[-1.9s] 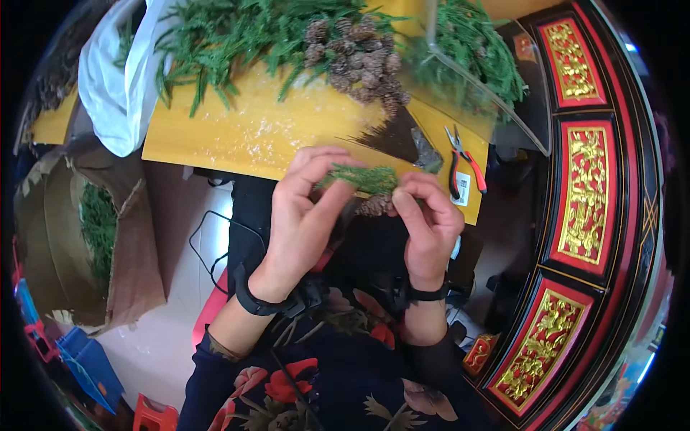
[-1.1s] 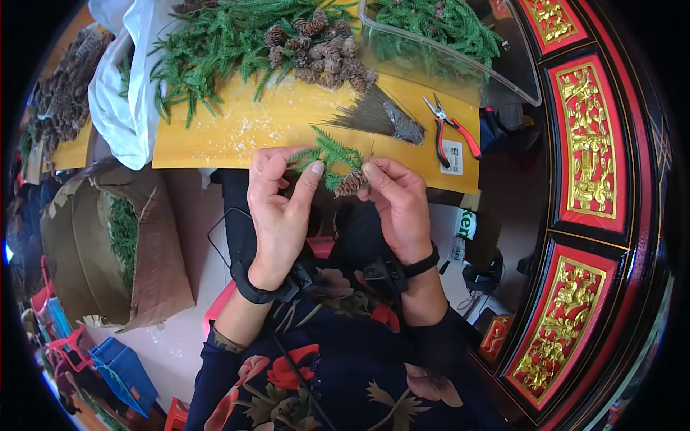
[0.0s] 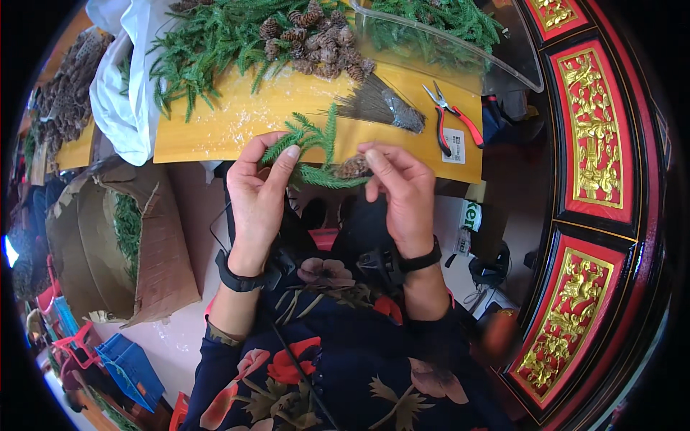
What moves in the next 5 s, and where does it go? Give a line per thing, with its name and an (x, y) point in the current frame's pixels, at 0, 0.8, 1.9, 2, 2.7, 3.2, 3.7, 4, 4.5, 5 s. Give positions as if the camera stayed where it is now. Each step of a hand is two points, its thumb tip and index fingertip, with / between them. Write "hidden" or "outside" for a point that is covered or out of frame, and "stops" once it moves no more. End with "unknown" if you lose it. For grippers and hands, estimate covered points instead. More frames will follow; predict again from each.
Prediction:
green artificial pine sprig: (309, 142) (312, 146) (315, 156) (318, 158) (318, 164) (314, 164) (319, 166) (321, 163) (322, 157) (325, 155)
small brown pine cone with wire stem: (351, 167) (326, 179) (331, 172) (333, 171) (331, 173) (332, 173) (333, 173) (336, 172) stops
left hand: (294, 153)/(290, 139) (304, 158)/(299, 141) (305, 159)/(305, 151) (306, 161)/(308, 153) (311, 166)/(309, 155) (295, 158)/(300, 152) (303, 161)/(302, 157) (305, 157)/(299, 152) (302, 153)/(300, 144) (304, 149)/(308, 149)
right hand: (371, 156)/(361, 153) (331, 164)/(339, 160) (330, 185)/(336, 161) (336, 182)/(339, 160) (338, 186)/(337, 166) (337, 187)/(332, 164) (345, 183)/(337, 160) (344, 182)/(340, 160) stops

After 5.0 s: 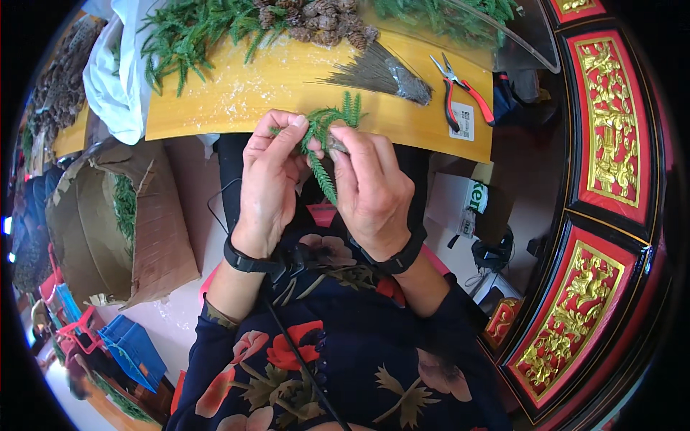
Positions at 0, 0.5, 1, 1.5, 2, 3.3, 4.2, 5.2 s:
green artificial pine sprig: (320, 125) (319, 126) (310, 127) (311, 141) (308, 131) (317, 128) (325, 149) (304, 178)
small brown pine cone with wire stem: (335, 144) (330, 143) (324, 142) (327, 162) (320, 145) (323, 149) (319, 167) (294, 190)
left hand: (297, 118)/(302, 118) (296, 123)/(308, 122) (293, 124)/(306, 121) (296, 131)/(309, 134) (289, 120)/(300, 125) (295, 126)/(303, 118) (306, 136)/(314, 133) (301, 161)/(309, 156)
right hand: (343, 155)/(341, 131) (341, 157)/(336, 133) (341, 153)/(340, 129) (333, 137)/(336, 122) (335, 157)/(352, 136) (333, 160)/(341, 142) (341, 120)/(339, 112) (307, 154)/(305, 144)

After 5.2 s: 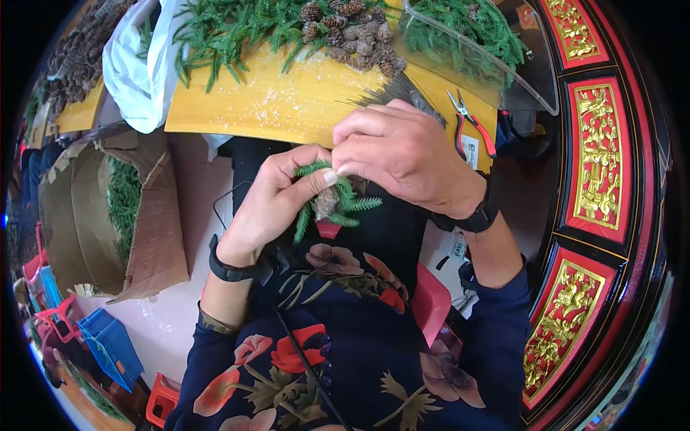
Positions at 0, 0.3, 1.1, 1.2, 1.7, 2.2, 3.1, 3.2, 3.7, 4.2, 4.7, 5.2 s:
green artificial pine sprig: (336, 192) (339, 180) (323, 206) (325, 205) (329, 188) (313, 198) (333, 177) (332, 179) (332, 196) (333, 206) (328, 213) (327, 179)
small brown pine cone with wire stem: (326, 201) (321, 206) (306, 223) (306, 221) (298, 213) (290, 204) (319, 190) (316, 190) (307, 198) (306, 201) (297, 203) (305, 190)
red and black needle-nose pliers: (465, 120) (465, 120) (465, 120) (465, 120) (465, 120) (465, 120) (466, 121) (465, 121) (472, 127) (403, 172) (375, 171) (372, 171)
left hand: (337, 175)/(342, 172) (330, 168)/(329, 156) (323, 195)/(336, 189) (323, 193)/(336, 188) (322, 175)/(326, 167) (304, 170)/(317, 167) (322, 159)/(328, 154) (318, 159)/(327, 150) (312, 165)/(325, 163) (318, 169)/(334, 166) (309, 169)/(332, 161) (314, 153)/(320, 142)
right hand: (347, 170)/(346, 161) (345, 161)/(347, 151) (343, 192)/(334, 176) (342, 189)/(335, 176) (345, 174)/(344, 162) (346, 168)/(331, 161) (461, 143)/(485, 128) (459, 148)/(483, 131) (459, 141)/(482, 135) (406, 188)/(404, 159) (385, 187)/(380, 157) (386, 194)/(379, 169)

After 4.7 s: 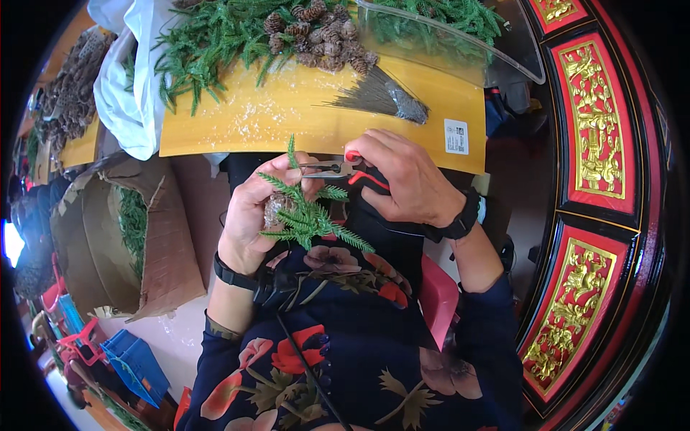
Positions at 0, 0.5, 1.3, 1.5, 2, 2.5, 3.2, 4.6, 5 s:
green artificial pine sprig: (308, 215) (305, 183) (305, 156) (296, 151) (291, 150) (286, 149) (302, 166) (292, 156) (302, 176)
small brown pine cone with wire stem: (277, 210) (286, 196) hidden hidden hidden hidden hidden hidden hidden
red and black needle-nose pliers: (351, 169) (352, 168) (357, 150) (355, 162) (349, 155) (341, 158) (335, 155) (320, 152) (327, 153)
left hand: (284, 176)/(307, 165) (289, 159)/(295, 148) (303, 161)/(302, 138) (300, 158)/(297, 135) (300, 158)/(296, 135) (299, 157)/(291, 138) (289, 149)/(287, 139) (290, 150)/(286, 137) (298, 164)/(296, 150)
right hand: (367, 183)/(357, 154) (370, 190)/(360, 167) (371, 177)/(369, 155) (373, 180)/(372, 160) (366, 180)/(370, 164) (358, 182)/(366, 171) (360, 176)/(361, 163) (357, 171)/(342, 150) (367, 170)/(340, 145)

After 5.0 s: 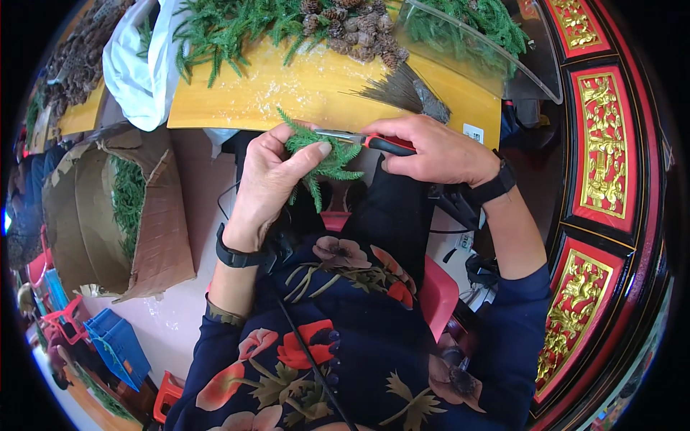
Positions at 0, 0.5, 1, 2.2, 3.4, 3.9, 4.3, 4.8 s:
green artificial pine sprig: (326, 162) (324, 170) (323, 172) (320, 169) (326, 158) (532, 14) hidden hidden
red and black needle-nose pliers: (368, 140) (365, 152) (362, 152) (360, 151) (381, 156) (542, 54) (499, 121) (478, 113)
left hand: (324, 149)/(321, 135) (324, 158)/(322, 143) (322, 158)/(321, 145) (315, 155)/(312, 147) (314, 178)/(308, 146) (292, 156)/(287, 141) (292, 161)/(289, 146) (295, 162)/(291, 149)
right hand: (391, 163)/(365, 135) (391, 173)/(362, 150) (386, 174)/(368, 155) (390, 171)/(380, 143) (396, 173)/(396, 160) (530, 51)/(516, 50) (482, 127)/(481, 117) (467, 119)/(481, 107)

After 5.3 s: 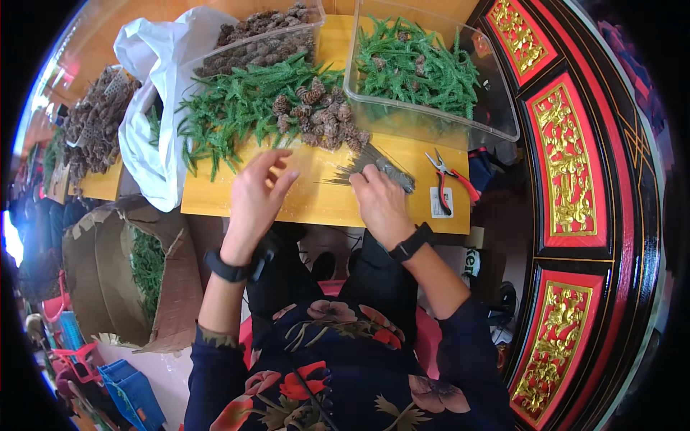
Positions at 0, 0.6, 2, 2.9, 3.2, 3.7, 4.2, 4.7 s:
small brown pine cone: (281, 105) hidden (284, 200) (287, 204) (290, 206) (292, 213) (284, 221) (297, 233)
thin dark floral wire: hidden hidden (303, 213) (302, 213) (304, 212) (282, 205) (280, 211) (290, 220)
left hand: (294, 174)/(287, 157) (281, 107)/(273, 99) (278, 208)/(278, 179) (278, 208)/(282, 185) (280, 210)/(285, 186) (275, 209)/(281, 196) (265, 211)/(278, 200) (279, 221)/(295, 216)
right hand: (360, 188)/(361, 184) (364, 181)/(365, 181) (315, 220)/(316, 214) (312, 222)/(314, 214) (312, 220)/(315, 212) (305, 224)/(307, 218) (300, 236)/(302, 233) (323, 234)/(322, 230)

